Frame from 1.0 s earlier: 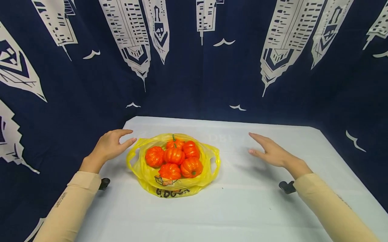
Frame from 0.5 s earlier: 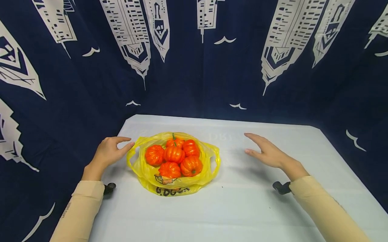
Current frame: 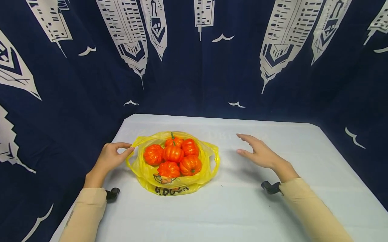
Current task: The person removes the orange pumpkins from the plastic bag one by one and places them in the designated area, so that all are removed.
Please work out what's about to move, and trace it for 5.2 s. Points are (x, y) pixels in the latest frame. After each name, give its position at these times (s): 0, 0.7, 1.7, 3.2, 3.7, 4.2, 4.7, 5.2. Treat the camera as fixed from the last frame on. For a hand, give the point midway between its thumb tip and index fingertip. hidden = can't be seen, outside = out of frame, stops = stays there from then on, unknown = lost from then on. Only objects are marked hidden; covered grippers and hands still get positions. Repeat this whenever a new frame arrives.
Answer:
right hand: (241, 143) (228, 145) (213, 157) (199, 162) stops

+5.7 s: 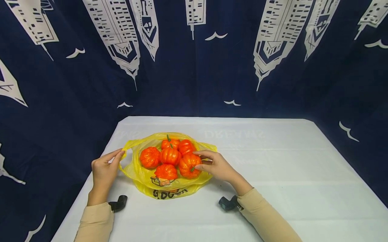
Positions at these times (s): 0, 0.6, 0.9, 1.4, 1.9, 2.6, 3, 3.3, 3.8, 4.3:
small orange pumpkin: (190, 165) (193, 163) (194, 162) (197, 158) (205, 152) (213, 145) (220, 140) (224, 139) (230, 140) (233, 143)
right hand: (198, 161) (201, 157) (202, 156) (207, 152) (214, 146) (224, 138) (231, 134) (236, 133) (242, 135) (245, 138)

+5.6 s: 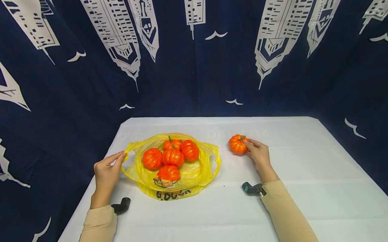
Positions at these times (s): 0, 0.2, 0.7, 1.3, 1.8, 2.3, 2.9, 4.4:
right hand: (251, 140) (252, 140) (253, 140) (255, 136) (247, 135) (231, 140) (215, 144) (193, 143)

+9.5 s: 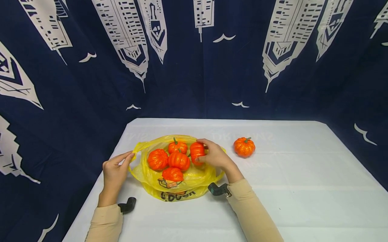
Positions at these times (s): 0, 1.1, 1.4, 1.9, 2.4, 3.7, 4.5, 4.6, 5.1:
small orange pumpkin: (198, 154) (200, 149) (204, 147) (211, 142) (218, 137) (236, 134) (244, 134) (245, 133) (252, 132)
right hand: (200, 150) (205, 145) (210, 143) (218, 137) (225, 133) (243, 130) (252, 128) (254, 129) (260, 129)

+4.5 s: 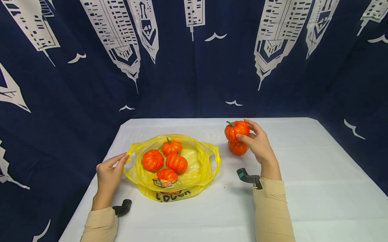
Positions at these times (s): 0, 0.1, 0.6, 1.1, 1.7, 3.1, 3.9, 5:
small orange pumpkin: (237, 132) (238, 131) (245, 130) (252, 129) (260, 131) (263, 143) stops
right hand: (245, 126) (247, 127) (253, 127) (261, 128) (268, 131) (272, 142) (273, 144) (278, 131)

